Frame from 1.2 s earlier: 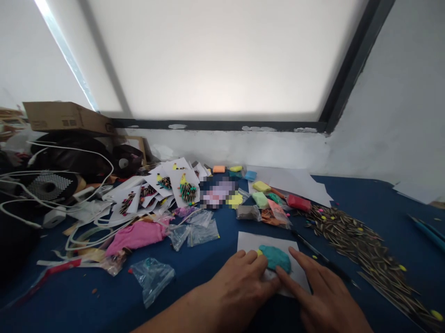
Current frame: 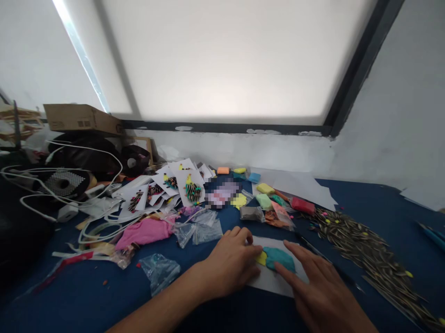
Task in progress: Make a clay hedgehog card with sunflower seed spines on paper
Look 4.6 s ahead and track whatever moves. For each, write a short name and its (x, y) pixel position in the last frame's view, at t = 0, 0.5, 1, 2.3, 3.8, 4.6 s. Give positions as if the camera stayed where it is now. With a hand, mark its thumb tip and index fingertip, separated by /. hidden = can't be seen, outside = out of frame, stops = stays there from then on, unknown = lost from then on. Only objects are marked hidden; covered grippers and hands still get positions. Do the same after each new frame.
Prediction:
left hand: (257, 270)/(263, 256) (257, 270)/(263, 256) (257, 270)/(263, 256) (257, 271)/(265, 254) (259, 273)/(267, 248) (274, 292)/(267, 241)
right hand: (303, 284)/(274, 265) (293, 277)/(265, 257) (294, 278)/(267, 259) (282, 268)/(272, 249) (290, 271)/(280, 250) (288, 275)/(283, 250)

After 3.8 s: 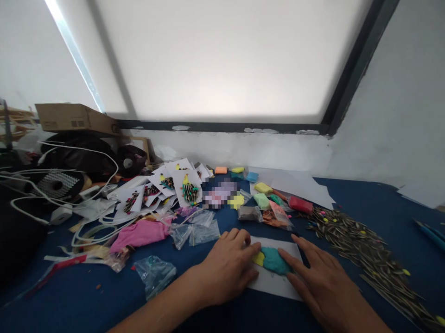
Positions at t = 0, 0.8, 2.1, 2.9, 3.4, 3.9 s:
left hand: (257, 274)/(265, 248) (271, 293)/(264, 241) (271, 285)/(264, 243) stops
right hand: (288, 271)/(278, 250) (286, 276)/(281, 250) (286, 286)/(277, 256) (282, 288)/(271, 257) (282, 286)/(270, 257) (280, 284)/(268, 256)

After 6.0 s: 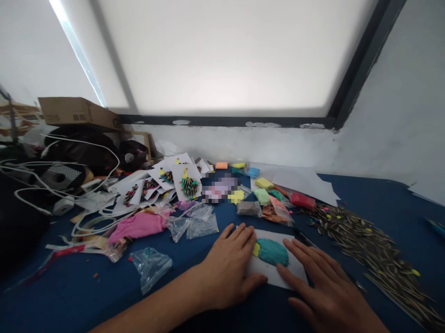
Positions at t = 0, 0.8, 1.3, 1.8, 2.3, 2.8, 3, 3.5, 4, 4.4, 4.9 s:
right hand: (293, 287)/(279, 267) (295, 286)/(286, 260) (291, 281)/(285, 250) (289, 275)/(282, 248) (286, 274)/(276, 249) (281, 275)/(272, 253) (279, 269)/(271, 251) (280, 273)/(267, 251) (281, 271)/(270, 247) (279, 270)/(270, 244) (279, 270)/(273, 244)

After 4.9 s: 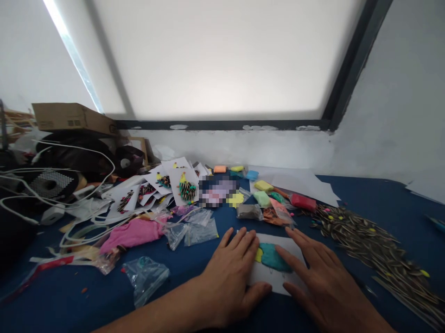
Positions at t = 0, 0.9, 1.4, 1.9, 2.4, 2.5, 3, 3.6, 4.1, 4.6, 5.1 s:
right hand: (284, 276)/(276, 248) (288, 272)/(281, 250) (289, 272)/(283, 247) (290, 272)/(286, 245) (288, 280)/(273, 257) (286, 280)/(272, 257) (283, 274)/(270, 250) (280, 272)/(270, 246) (291, 266)/(281, 245) (287, 270)/(279, 249) (292, 273)/(281, 254)

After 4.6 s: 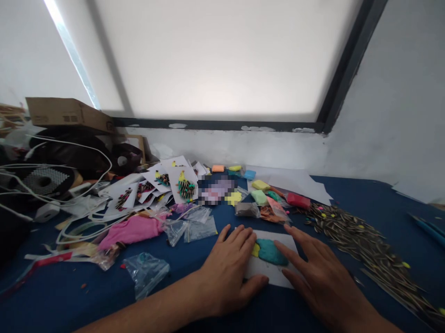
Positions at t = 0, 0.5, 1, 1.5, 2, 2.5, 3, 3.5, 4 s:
left hand: (268, 281)/(260, 238) (269, 281)/(259, 238) (267, 281)/(257, 236) (268, 280)/(258, 236) (267, 281)/(257, 235) (265, 281)/(257, 235) (243, 264)/(254, 231) (242, 242)/(245, 250) (238, 225)/(246, 222)
right hand: (283, 264)/(275, 244) (287, 266)/(277, 249) (288, 267)/(277, 251) (286, 272)/(272, 256) (289, 267)/(277, 252) (291, 268)/(282, 254) (303, 256)/(298, 261) (307, 251)/(303, 251) (300, 262)/(292, 259)

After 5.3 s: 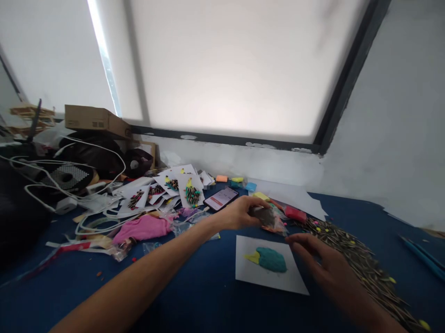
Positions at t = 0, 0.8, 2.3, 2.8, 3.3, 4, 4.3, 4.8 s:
small bag of dark brown clay: (263, 216) (274, 197) (268, 201) (269, 202) (266, 201) (261, 200) stops
left hand: (261, 225)/(273, 210) (279, 199)/(278, 197) (281, 198)/(269, 203) (282, 201)/(271, 203) (275, 204)/(273, 204) (273, 199)/(265, 200) (273, 198)/(266, 203) (277, 200)/(269, 202)
right hand: (293, 242)/(286, 240) (279, 198)/(282, 207) (276, 202)/(273, 206) (277, 203)/(275, 208) (274, 203)/(274, 209) (270, 203)/(273, 204) (271, 202)/(266, 200) (274, 201)/(270, 204)

